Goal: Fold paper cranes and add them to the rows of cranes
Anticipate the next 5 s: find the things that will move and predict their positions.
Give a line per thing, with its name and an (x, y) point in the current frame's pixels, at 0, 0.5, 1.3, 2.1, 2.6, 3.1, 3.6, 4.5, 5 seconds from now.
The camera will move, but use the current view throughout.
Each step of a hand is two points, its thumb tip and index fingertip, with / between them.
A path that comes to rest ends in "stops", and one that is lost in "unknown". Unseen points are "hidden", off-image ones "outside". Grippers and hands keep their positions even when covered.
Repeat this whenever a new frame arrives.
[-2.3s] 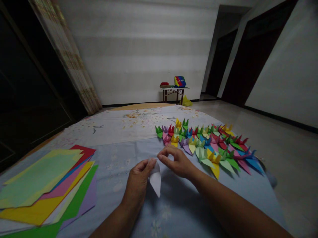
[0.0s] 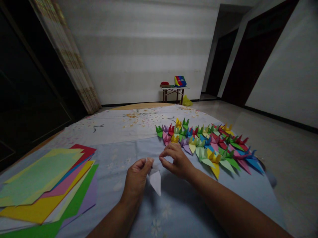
white paper crane: (155, 177) (159, 171) (159, 169) (158, 174) (156, 175) (156, 177) stops
left hand: (153, 160)/(154, 164) (153, 157)/(157, 155) (159, 163)/(160, 162) (159, 163)/(157, 161) (161, 164)/(160, 163) (162, 163)/(161, 166) stops

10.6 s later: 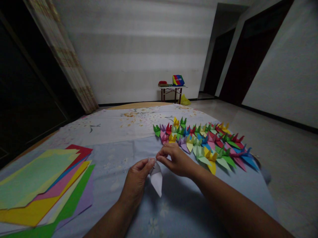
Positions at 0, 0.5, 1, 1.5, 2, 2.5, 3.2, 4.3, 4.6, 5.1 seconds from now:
left hand: (155, 162)/(156, 161) (155, 162)/(156, 161) (154, 161)/(155, 161) (155, 161)/(156, 160) (156, 162)/(157, 162) (155, 161)/(154, 161) (156, 160)/(157, 164) (156, 162)/(157, 168) stops

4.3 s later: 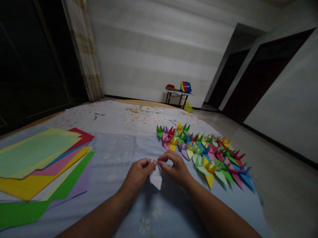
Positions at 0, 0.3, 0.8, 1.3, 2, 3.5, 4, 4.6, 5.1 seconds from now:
white paper crane: (156, 175) (156, 175) (156, 176) (157, 177) (157, 177) (157, 175) (159, 164) (160, 163) (156, 161)
left hand: (157, 161)/(157, 167) (157, 161)/(156, 168) (157, 162)/(156, 168) (160, 162)/(159, 165) (159, 162)/(159, 165) (158, 161)/(159, 161) (155, 158)/(153, 161) (161, 165)/(160, 174) (159, 163)/(160, 172)
right hand: (160, 162)/(160, 163) (160, 162)/(159, 162) (160, 164)/(158, 163) (161, 158)/(161, 164) (160, 160)/(162, 165) (157, 164)/(161, 167) (164, 155)/(166, 157) (163, 155)/(163, 157) (162, 153)/(160, 165)

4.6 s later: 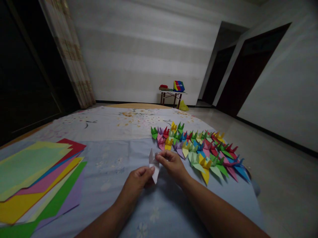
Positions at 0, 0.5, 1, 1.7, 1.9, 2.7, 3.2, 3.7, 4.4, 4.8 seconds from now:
left hand: (155, 168)/(155, 177) (153, 166)/(155, 176) (158, 171)/(158, 175) (159, 173)/(157, 182) (158, 173)/(158, 180) (158, 174)/(159, 177) (159, 174)/(161, 176) (159, 173)/(161, 176) (160, 174)/(161, 181) (160, 175)/(161, 180)
right hand: (157, 157)/(158, 159) (156, 156)/(155, 168) (156, 161)/(161, 168) stops

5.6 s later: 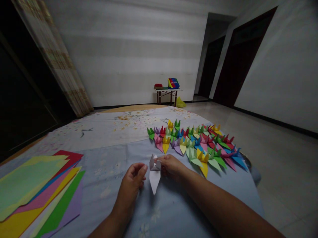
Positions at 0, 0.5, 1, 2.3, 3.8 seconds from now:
white paper crane: (155, 171) (148, 168) (147, 168) (151, 164) (146, 163)
left hand: (148, 166)/(147, 167) (143, 164)/(145, 163) (143, 164)/(144, 163) (150, 167)/(150, 171) (149, 168)/(151, 172)
right hand: (153, 160)/(159, 166) (155, 153)/(153, 164) (150, 161)/(152, 161) (155, 151)/(156, 158) (152, 161)/(151, 155)

